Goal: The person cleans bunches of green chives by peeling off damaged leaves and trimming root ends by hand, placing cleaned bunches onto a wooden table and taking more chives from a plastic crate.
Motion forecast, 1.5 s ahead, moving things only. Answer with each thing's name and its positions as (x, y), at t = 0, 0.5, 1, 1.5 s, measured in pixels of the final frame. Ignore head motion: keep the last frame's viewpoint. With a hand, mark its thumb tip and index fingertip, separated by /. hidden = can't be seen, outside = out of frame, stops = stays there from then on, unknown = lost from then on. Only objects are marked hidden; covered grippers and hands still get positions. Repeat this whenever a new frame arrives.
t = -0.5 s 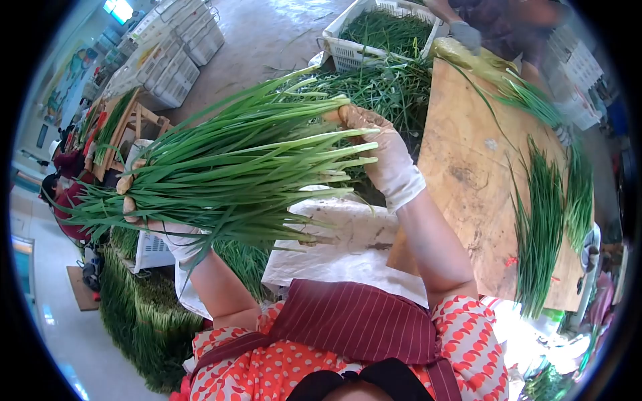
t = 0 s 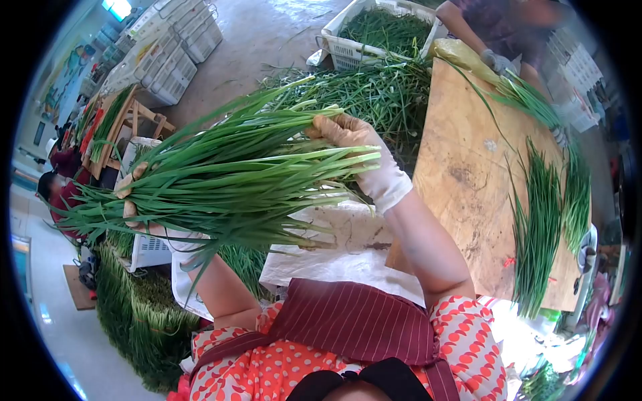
bunch of green chives: (226, 175) (229, 176) (220, 190) (216, 194)
left hand: (131, 205)/(127, 190) (131, 209)/(131, 192) (133, 219)/(132, 208) (126, 228)/(122, 215)
right hand: (320, 117)/(310, 123) (321, 115)/(312, 123) (369, 134)/(363, 139) (345, 160)/(345, 151)

